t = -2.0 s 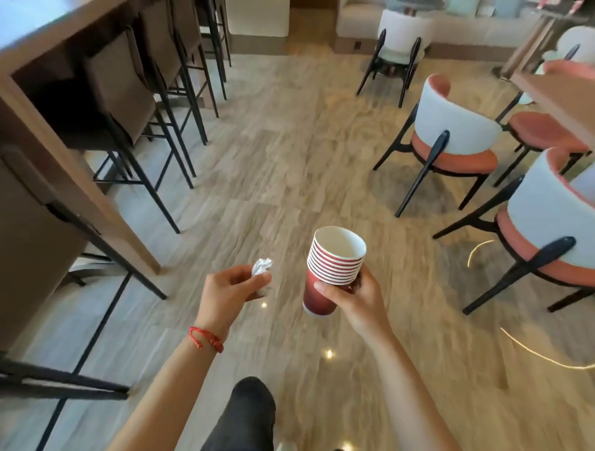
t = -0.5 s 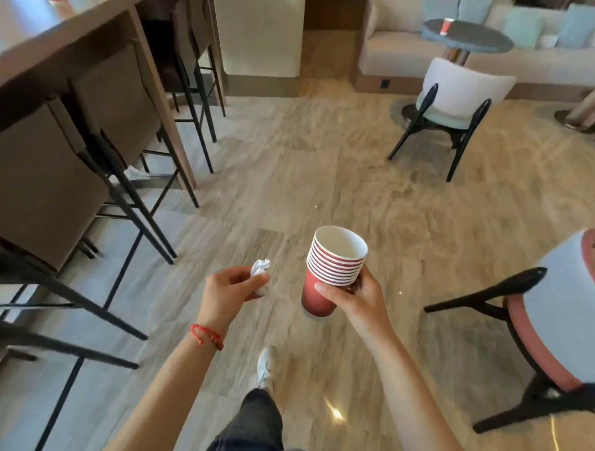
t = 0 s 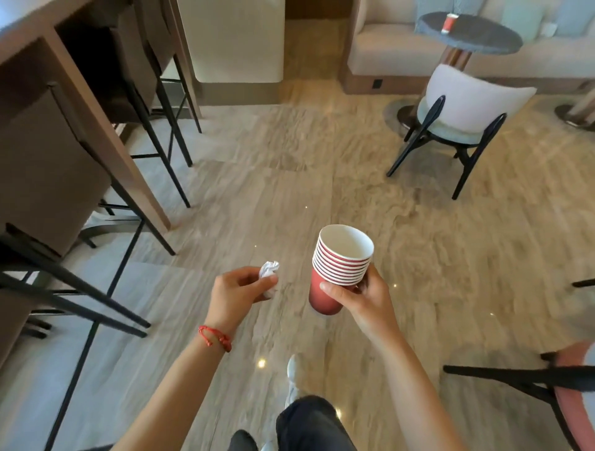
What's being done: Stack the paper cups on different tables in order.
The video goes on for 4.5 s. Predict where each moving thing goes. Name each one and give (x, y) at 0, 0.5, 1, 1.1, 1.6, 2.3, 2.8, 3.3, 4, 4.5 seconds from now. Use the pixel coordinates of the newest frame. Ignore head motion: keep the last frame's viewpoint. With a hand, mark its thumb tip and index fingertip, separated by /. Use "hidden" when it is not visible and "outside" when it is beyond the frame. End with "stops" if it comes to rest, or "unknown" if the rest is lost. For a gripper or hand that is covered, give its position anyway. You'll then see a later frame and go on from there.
stack of red paper cups: (338, 268) (329, 116) (300, 54) (298, 48) (283, 22) (220, 24) (172, 22) (141, 25) (121, 32) (53, 34)
crumpled white tissue: (269, 273) (279, 126) (267, 57) (266, 50) (257, 31) (206, 30) (156, 28) (136, 36) (128, 50) (53, 45)
left hand: (274, 276)/(274, 278) (282, 127)/(283, 128) (269, 59)/(270, 60) (268, 51)/(269, 51) (259, 32)/(259, 30) (207, 30)/(208, 29) (155, 26)/(156, 25) (134, 34)/(134, 34) (126, 47)/(124, 49) (50, 38)/(48, 47)
right hand: (322, 288)/(337, 259) (318, 125)/(327, 115) (292, 59)/(299, 54) (290, 51)/(297, 48) (279, 27)/(281, 23) (223, 30)/(216, 24) (176, 29)/(166, 22) (151, 33)/(135, 23) (134, 35)/(112, 33) (69, 39)/(42, 37)

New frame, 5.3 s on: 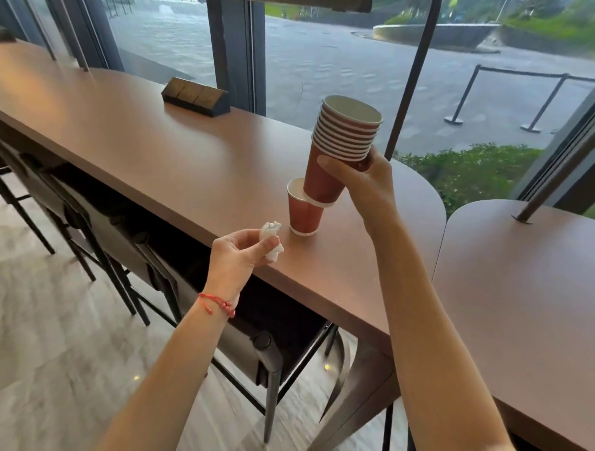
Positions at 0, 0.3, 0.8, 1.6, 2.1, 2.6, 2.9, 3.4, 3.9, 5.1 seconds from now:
stack of red paper cups: (339, 149) (322, 151) (310, 187) (450, 273) outside hidden hidden hidden hidden hidden
crumpled white tissue: (271, 240) (269, 241) (263, 247) (350, 285) outside hidden hidden hidden hidden hidden
red paper cup: (304, 210) (304, 210) (304, 210) (421, 304) outside hidden hidden hidden hidden hidden
left hand: (282, 236)/(277, 233) (279, 238)/(276, 234) (271, 243)/(267, 239) (360, 286)/(357, 280) outside unknown
right hand: (319, 164)/(337, 146) (302, 163)/(322, 149) (289, 206)/(312, 188) (407, 298)/(442, 273) outside unknown

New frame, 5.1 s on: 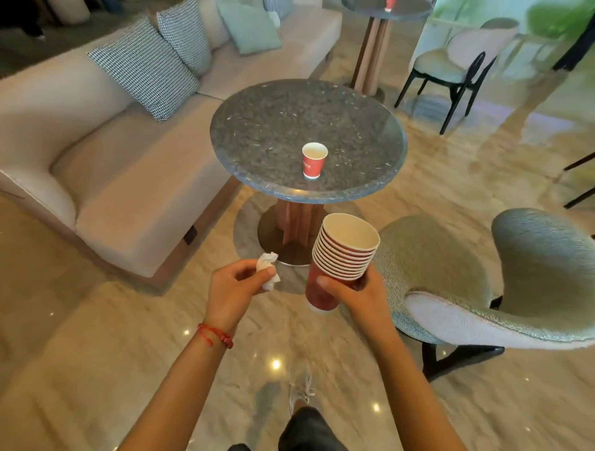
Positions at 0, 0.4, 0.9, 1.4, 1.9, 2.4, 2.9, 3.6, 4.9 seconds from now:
stack of red paper cups: (339, 259) (348, 165) (330, 122) (320, 133) (320, 151) (372, 162) (504, 253) outside outside
crumpled white tissue: (268, 269) (286, 181) (286, 140) (284, 142) (284, 144) (327, 146) (455, 219) outside outside
red paper cup: (325, 289) (337, 189) (319, 140) hidden hidden hidden hidden hidden hidden
red paper cup: (314, 160) (314, 160) (314, 160) (314, 160) (314, 160) (352, 178) (465, 259) outside outside
left hand: (272, 268)/(273, 266) (290, 181)/(290, 176) (289, 141)/(289, 136) (287, 142)/(287, 138) (286, 145)/(286, 139) (331, 150)/(333, 143) (459, 223)/(461, 218) outside outside
right hand: (316, 282)/(335, 251) (332, 178)/(347, 164) (314, 132)/(331, 123) (308, 147)/(324, 130) (305, 164)/(324, 146) (350, 169)/(371, 164) (477, 243)/(498, 257) outside outside

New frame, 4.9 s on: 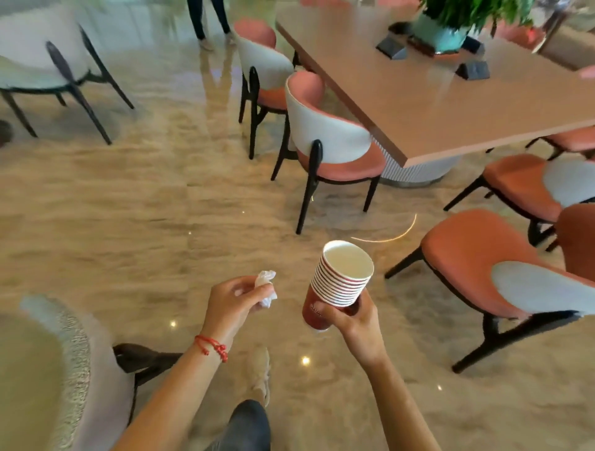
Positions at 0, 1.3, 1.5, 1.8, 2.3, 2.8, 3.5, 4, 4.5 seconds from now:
stack of red paper cups: (337, 282) (213, 58) (193, 40) (173, 20) outside outside outside outside outside
crumpled white tissue: (266, 286) (178, 63) (161, 47) (144, 22) (118, 1) (64, 1) outside outside outside
red paper cup: (320, 312) (205, 44) (184, 26) (162, 4) outside outside outside outside outside
left hand: (272, 286)/(274, 283) (181, 64)/(179, 59) (164, 48)/(164, 44) (147, 24)/(147, 21) (119, 2)/outside (65, 2)/outside outside outside outside
right hand: (313, 309)/(330, 283) (205, 67)/(211, 57) (187, 49)/(192, 39) (167, 27)/(173, 20) (138, 3)/outside (85, 1)/outside outside outside outside

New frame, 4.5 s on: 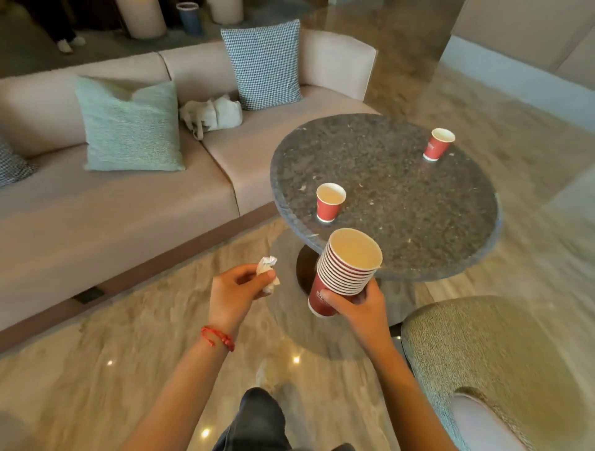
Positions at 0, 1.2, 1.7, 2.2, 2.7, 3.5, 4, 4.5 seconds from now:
stack of red paper cups: (343, 269) (337, 180) (338, 191) (366, 224) (419, 398) outside hidden hidden
crumpled white tissue: (268, 272) (293, 188) (295, 192) (322, 204) (391, 313) outside outside outside
red paper cup: (329, 202) (329, 202) (329, 202) (342, 234) (378, 376) outside hidden hidden
left hand: (271, 271)/(272, 269) (296, 190)/(296, 184) (299, 193)/(298, 188) (325, 207)/(326, 201) (390, 318)/(396, 316) outside unknown
right hand: (319, 294)/(342, 262) (321, 196)/(342, 171) (322, 207)/(341, 190) (339, 230)/(368, 222) (379, 372)/(415, 392) outside unknown

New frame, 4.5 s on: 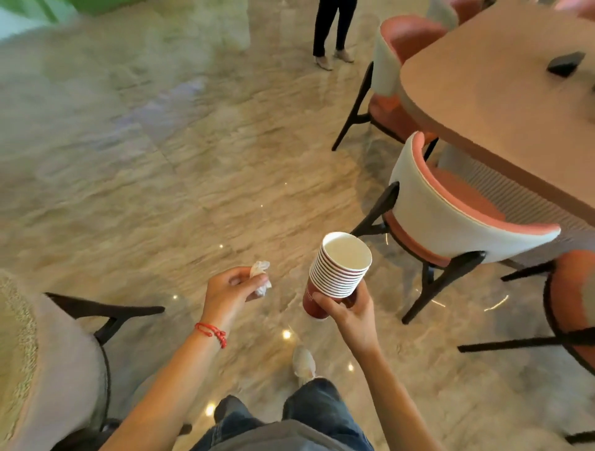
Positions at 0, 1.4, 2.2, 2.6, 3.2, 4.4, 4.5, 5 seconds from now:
stack of red paper cups: (337, 272) (148, 68) outside outside outside outside outside hidden
crumpled white tissue: (260, 277) (103, 96) outside outside outside outside outside outside
red paper cup: (318, 301) (148, 84) outside outside outside outside outside outside
left hand: (267, 276)/(265, 275) (106, 94)/(103, 94) outside outside outside outside outside outside
right hand: (314, 298)/(335, 269) (145, 83)/(147, 71) outside outside outside outside outside unknown

